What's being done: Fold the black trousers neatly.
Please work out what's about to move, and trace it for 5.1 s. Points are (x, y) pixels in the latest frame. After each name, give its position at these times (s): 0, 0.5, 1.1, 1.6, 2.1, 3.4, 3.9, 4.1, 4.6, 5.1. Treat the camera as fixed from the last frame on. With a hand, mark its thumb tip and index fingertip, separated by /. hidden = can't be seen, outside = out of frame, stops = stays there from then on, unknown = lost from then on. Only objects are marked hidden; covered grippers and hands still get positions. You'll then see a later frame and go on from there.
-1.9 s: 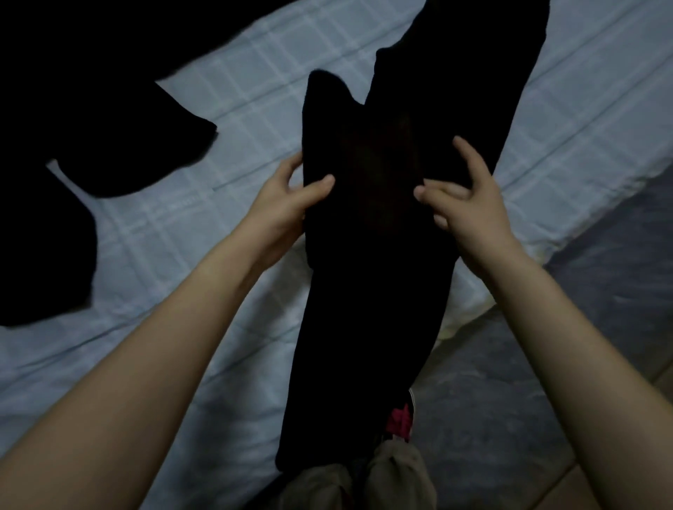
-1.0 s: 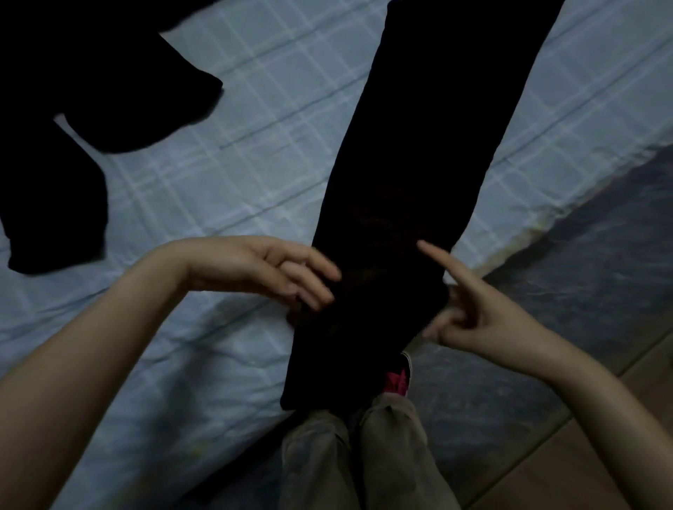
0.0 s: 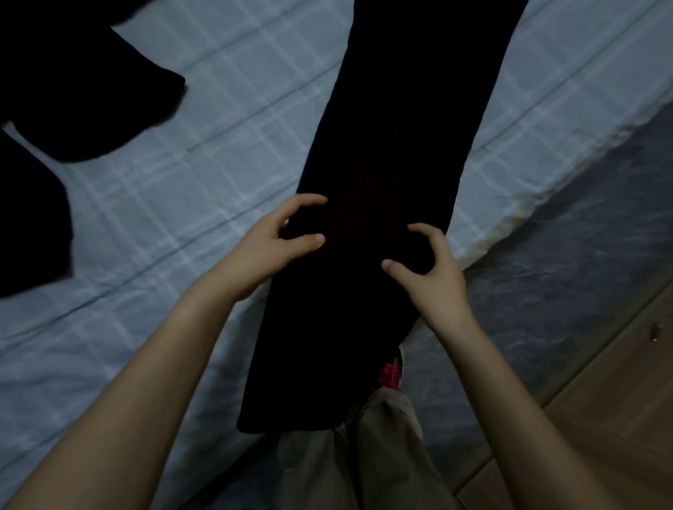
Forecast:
black trousers: (405, 116) (377, 148) (346, 212) (384, 105) (384, 105) outside outside outside outside (451, 67)
left hand: (321, 236)/(325, 200) (295, 300)/(286, 257) (266, 376)/(253, 310) (324, 227)/(313, 177) (329, 218)/(325, 195) outside outside outside outside (433, 46)/(426, 18)
right hand: (386, 259)/(409, 226) (364, 303)/(388, 268) (292, 383)/(321, 318) (381, 193)/(402, 159) (375, 187)/(390, 151) outside outside outside outside outside

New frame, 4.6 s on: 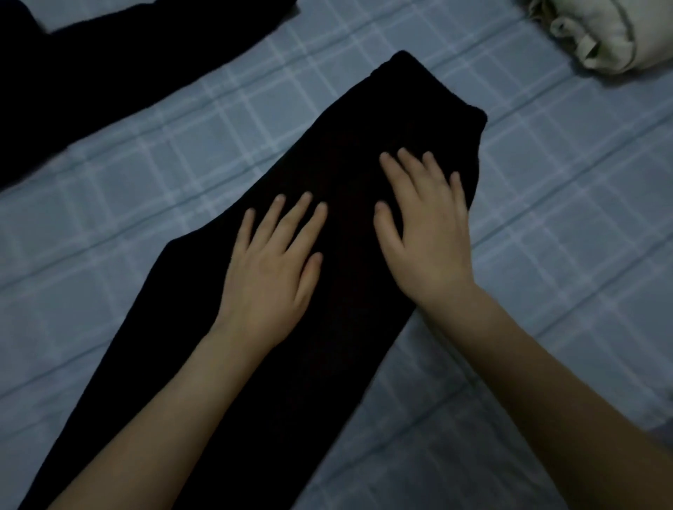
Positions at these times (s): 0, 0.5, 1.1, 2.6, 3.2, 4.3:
black trousers: (268, 389) (273, 393) (278, 349) (183, 485) (203, 460) (203, 460)
left hand: (318, 253)/(317, 206) (304, 295)/(303, 252) (350, 187)/(344, 115) outside outside outside
right hand: (383, 201)/(389, 155) (427, 179)/(448, 144) (423, 138)/(517, 54) outside outside outside

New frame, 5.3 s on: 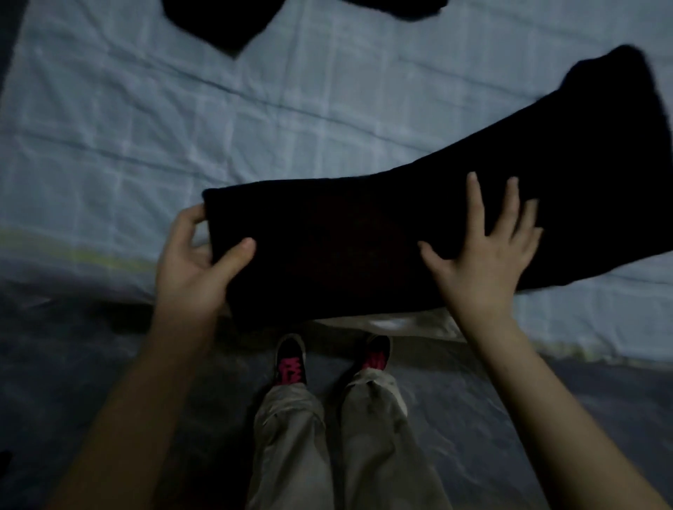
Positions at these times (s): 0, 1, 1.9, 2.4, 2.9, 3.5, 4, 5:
black trousers: (447, 221) (456, 226) (503, 218) (512, 217) (499, 219) (479, 223) (498, 209) (448, 225)
left hand: (252, 242)/(229, 215) (499, 176)/(523, 132) (549, 135)/(569, 100) (620, 154)/(659, 97) (584, 159)/(606, 92) (556, 180)/(581, 144) (341, 232)/(330, 202) (270, 251)/(290, 201)
right hand: (426, 241)/(476, 177) (528, 250)/(593, 257) (615, 239)/(647, 231) outside (628, 218)/outside (570, 187)/(589, 157) (391, 291)/(401, 263) (321, 292)/(383, 273)

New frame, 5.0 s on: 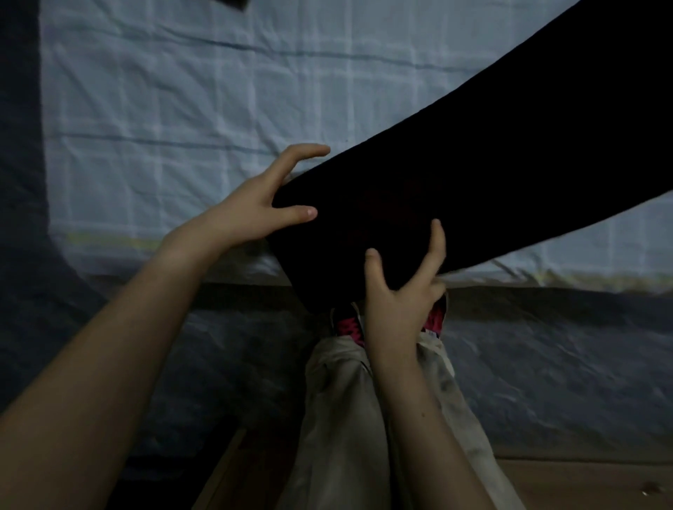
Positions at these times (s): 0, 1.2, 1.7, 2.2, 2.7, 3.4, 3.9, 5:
black trousers: (515, 152) outside outside outside outside hidden hidden hidden
left hand: (316, 213)/(329, 155) outside outside outside outside/(629, 13) unknown
right hand: (374, 249)/(440, 219) outside outside outside outside unknown

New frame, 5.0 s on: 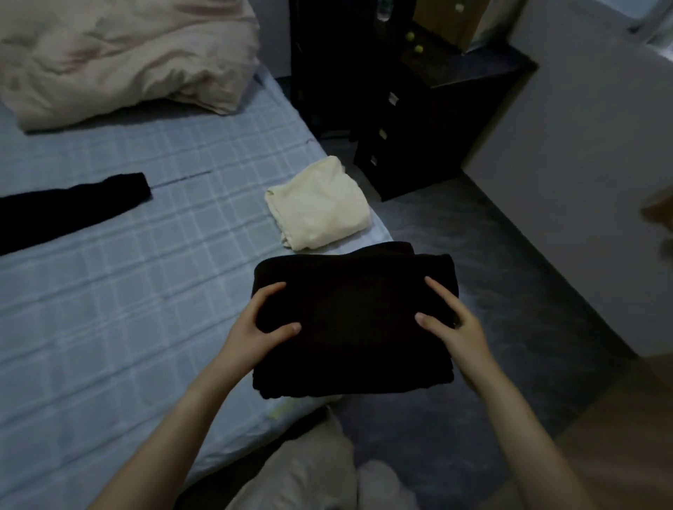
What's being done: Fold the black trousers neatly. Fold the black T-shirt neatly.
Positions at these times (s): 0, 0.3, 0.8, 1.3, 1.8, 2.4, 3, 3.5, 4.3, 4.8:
black trousers: (355, 321) (370, 266) (364, 262) (351, 274) (351, 274) (351, 274) (351, 274) hidden hidden hidden
left hand: (300, 323)/(289, 282) (335, 277)/(315, 251) (334, 272)/(318, 255) (351, 267)/(341, 251) (385, 197)/(361, 176) (348, 428)/(308, 416) outside unknown
right hand: (416, 315)/(426, 278) (410, 250)/(409, 224) (392, 241)/(386, 221) (366, 257)/(355, 243) (408, 194)/(386, 171) (355, 366)/(321, 341) outside outside outside outside

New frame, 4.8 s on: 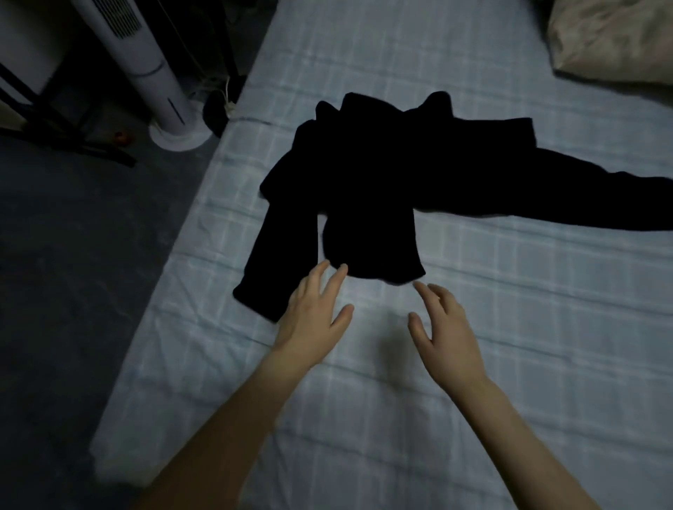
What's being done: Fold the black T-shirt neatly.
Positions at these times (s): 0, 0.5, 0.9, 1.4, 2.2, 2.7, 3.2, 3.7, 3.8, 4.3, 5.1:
black long-sleeved T-shirt with white lettering: (384, 168) (372, 170) (376, 181) (419, 263) (469, 378) (455, 357) (424, 309) (424, 309) (424, 309) (424, 309) (455, 330)
left hand: (350, 302)/(342, 263) (358, 255)/(349, 227) (355, 285)/(346, 252) (365, 473)/(353, 411) outside outside (429, 439)/(422, 385) (423, 362)/(424, 331) (424, 360)/(425, 330) (483, 361)/(480, 330) (573, 373)/(568, 348)
right hand: (413, 315)/(417, 283) (384, 263)/(397, 236) (393, 291)/(404, 266) (431, 508)/(455, 471) outside outside (517, 463)/(520, 419) (458, 361)/(463, 332) (458, 360)/(464, 332) (545, 333)/(557, 303) (623, 367)/(613, 347)

